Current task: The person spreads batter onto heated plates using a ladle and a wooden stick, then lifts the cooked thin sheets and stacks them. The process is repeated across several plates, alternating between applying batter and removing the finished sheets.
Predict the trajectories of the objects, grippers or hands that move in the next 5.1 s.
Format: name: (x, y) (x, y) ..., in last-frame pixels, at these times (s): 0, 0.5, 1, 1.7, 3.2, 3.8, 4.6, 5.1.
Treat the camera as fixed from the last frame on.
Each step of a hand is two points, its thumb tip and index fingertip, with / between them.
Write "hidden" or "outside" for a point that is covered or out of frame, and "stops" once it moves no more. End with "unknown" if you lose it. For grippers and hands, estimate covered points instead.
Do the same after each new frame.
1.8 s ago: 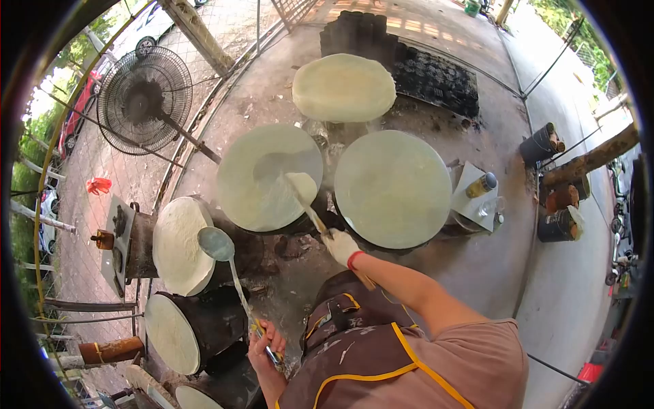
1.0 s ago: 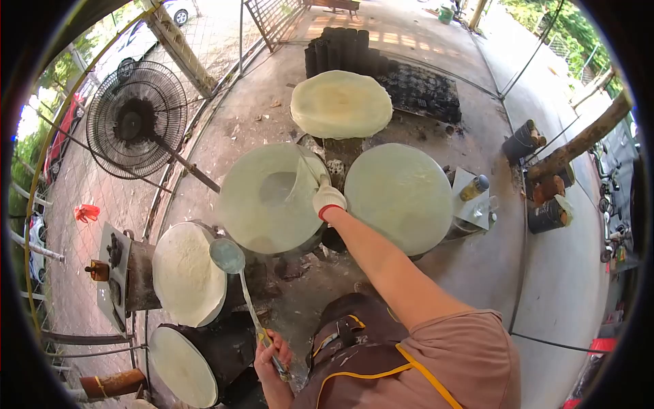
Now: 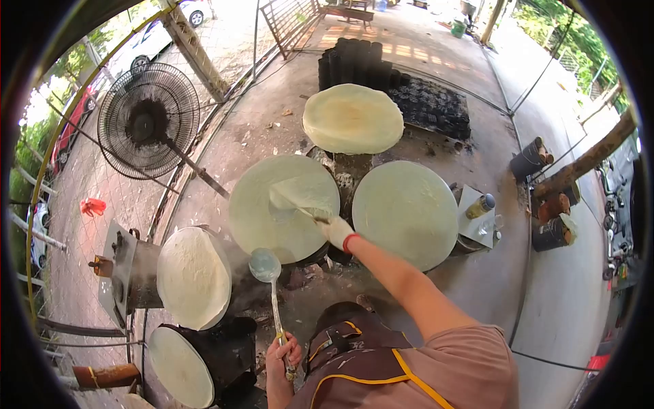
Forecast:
long-handled metal ladle: (275, 303) (275, 297) (271, 259) (214, 400) outside outside outside outside
flat wooden spreading stick: (321, 219) (323, 212) (318, 254) (246, 303) (170, 279) (112, 331) (176, 337) (174, 343)
thin round cooked sheet: (181, 367) (181, 367) (181, 367) (181, 367) (167, 318) (130, 331) (181, 369) (180, 372)
left hand: (287, 342)/(288, 335) (289, 323)/(289, 326) (288, 280)/(287, 283) outside outside outside outside outside
right hand: (320, 222)/(320, 219) (322, 221)/(319, 218) (328, 262)/(323, 259) (258, 320)/(258, 316) (169, 295)/(174, 289) (115, 344)/(121, 338) (180, 348)/(182, 339) (180, 352)/(182, 345)

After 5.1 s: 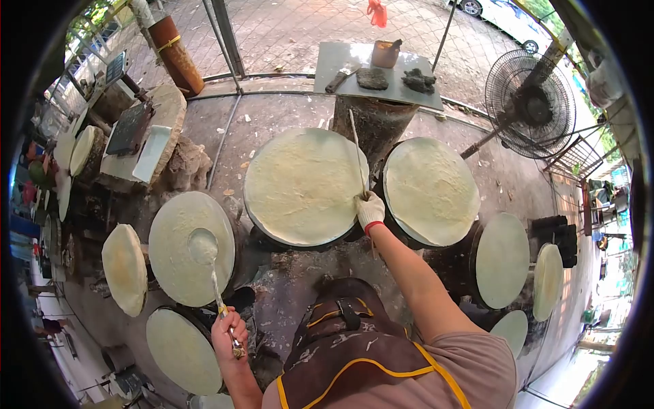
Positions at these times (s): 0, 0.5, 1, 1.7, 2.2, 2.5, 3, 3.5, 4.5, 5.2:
long-handled metal ladle: (216, 285) (217, 283) (262, 279) (334, 327) (299, 317) (278, 321) (264, 324) (262, 328) (260, 330) (271, 330)
flat wooden spreading stick: (364, 184) (366, 187) (340, 266) (377, 289) (362, 249) (351, 246) (347, 250) (349, 246) (337, 258) (352, 244)
left hand: (227, 312)/(230, 308) (230, 311)/(232, 306) (281, 314)/(279, 309) (356, 366)/(349, 361) (312, 346)/(310, 342) (290, 355)/(289, 351) (275, 359)/(275, 355) (272, 361)/(272, 358) (269, 364)/(270, 360) (281, 364)/(279, 359)
right hand: (358, 196)/(361, 194) (359, 197)/(366, 195) (364, 279)/(352, 269) (392, 304)/(386, 288) (374, 272)/(373, 252) (360, 263)/(361, 246) (354, 267)/(355, 250) (352, 265)/(355, 252) (342, 274)/(343, 260) (352, 260)/(355, 247)

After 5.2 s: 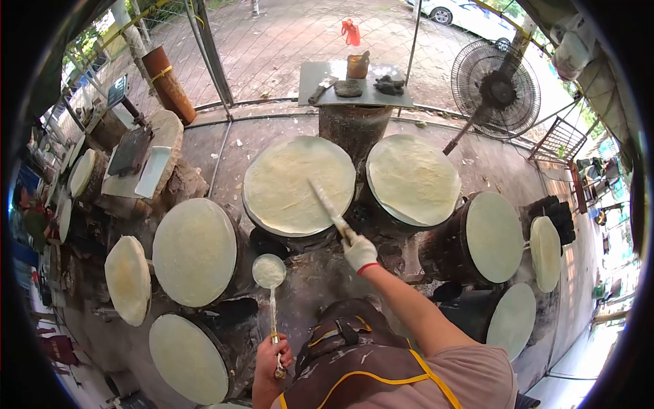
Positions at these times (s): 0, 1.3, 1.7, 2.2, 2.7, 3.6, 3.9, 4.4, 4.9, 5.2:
long-handled metal ladle: (273, 307) (393, 226) (437, 217) (484, 229) (468, 265) outside outside outside hidden outside
flat wooden spreading stick: (343, 227) (501, 175) (597, 216) (545, 253) (530, 241) outside outside outside hidden outside
thin round cooked sheet: (413, 180) (449, 171) (564, 225) (545, 253) stops
left hand: (285, 341)/(283, 337) (396, 261)/(393, 258) (433, 245)/(431, 244) (483, 257)/(482, 256) (474, 291)/(474, 290) outside outside outside unknown
right hand: (345, 241)/(347, 230) (491, 176)/(489, 177) (592, 217)/(592, 220) (548, 260)/(547, 261) (528, 240)/(529, 231) outside outside outside unknown

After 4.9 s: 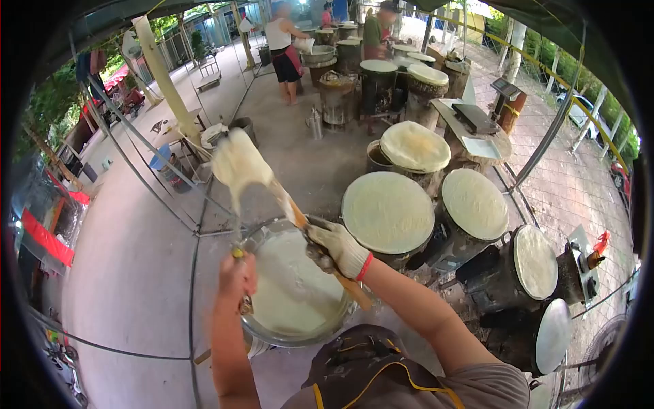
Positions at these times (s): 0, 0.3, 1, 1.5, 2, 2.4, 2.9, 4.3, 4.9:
long-handled metal ladle: (237, 215) (350, 281) (560, 340) (579, 343) (567, 335) (571, 321) (572, 309) (566, 294) (550, 314)
flat wooden spreading stick: (310, 232) (400, 289) (549, 351) (546, 377) (553, 360) (561, 350) (552, 352) (564, 341) (556, 365)
left hand: (249, 257)/(245, 264) (347, 300)/(342, 307) (554, 341)/(554, 340) (568, 348)/(568, 347) (561, 330)/(562, 328) (565, 315)/(566, 313) (564, 296)/(570, 298) (559, 306)/(558, 304) (539, 330)/(541, 322)
right hand: (310, 227)/(307, 235) (403, 291)/(396, 289) (546, 361)/(547, 355) (540, 381)/(541, 380) (554, 358)/(552, 358) (560, 350)/(557, 350) (553, 350)/(551, 352) (565, 343)/(561, 343) (557, 364)/(553, 365)

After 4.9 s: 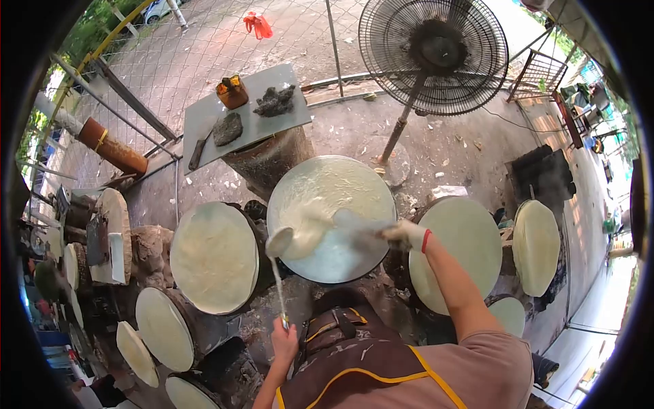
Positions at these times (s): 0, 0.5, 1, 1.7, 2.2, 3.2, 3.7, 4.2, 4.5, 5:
long-handled metal ladle: (277, 278) (292, 294) (283, 295) (154, 338) (194, 352) (297, 358) (298, 342) (321, 340) (314, 330) (324, 285)
flat wooden spreading stick: (383, 233) (365, 228) (360, 280) (278, 298) (328, 300) (384, 285) (382, 286) (388, 249) (384, 246) (356, 296)
left hand: (292, 327)/(282, 318) (308, 339)/(299, 331) (293, 338)/(286, 332) (175, 367)/(178, 363) (210, 383)/(212, 377) (308, 398)/(307, 386) (300, 375)/(300, 367) (319, 366)/(320, 362) (318, 354)/(315, 355) (339, 314)/(335, 312)
right hand: (381, 233)/(380, 238) (369, 233)/(365, 231) (367, 286)/(363, 282) (278, 302)/(284, 299) (322, 304)/(325, 304) (391, 299)/(392, 293) (374, 286)/(372, 276) (384, 257)/(382, 250) (383, 254)/(380, 249) (362, 302)/(358, 297)

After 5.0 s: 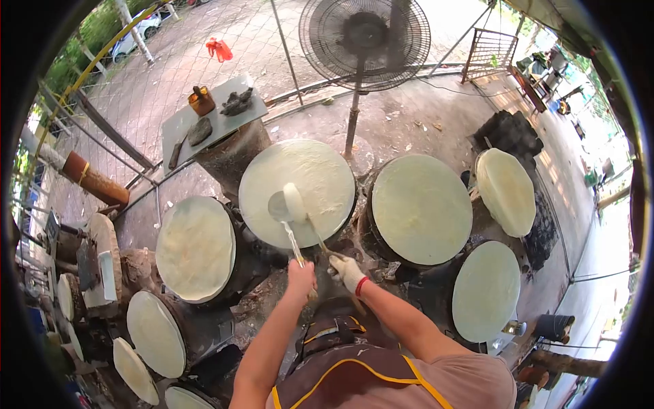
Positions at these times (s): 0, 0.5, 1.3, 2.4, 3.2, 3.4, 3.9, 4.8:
long-handled metal ladle: (291, 237) (250, 275) (153, 362) (232, 326) (124, 283) (105, 268) (171, 241) (165, 238)
flat wooden spreading stick: (327, 253) (305, 251) (211, 223) (500, 195) (267, 256) (238, 262) (230, 250) (213, 251)
thin round cooked sheet: (195, 248) (195, 248) (181, 245) (521, 189) (501, 193) stops
left hand: (310, 265)/(307, 265) (256, 308)/(258, 307) (174, 393)/(173, 387) (231, 350)/(240, 353) (127, 292)/(127, 296) (117, 290)/(117, 290) (178, 275)/(174, 267) (168, 269)/(162, 258)
right hand: (334, 257)/(330, 255) (308, 261)/(309, 254) (197, 228)/(203, 223) (507, 201)/(505, 199) (275, 277)/(274, 262) (245, 285)/(245, 268) (230, 264)/(236, 250) (213, 256)/(215, 250)

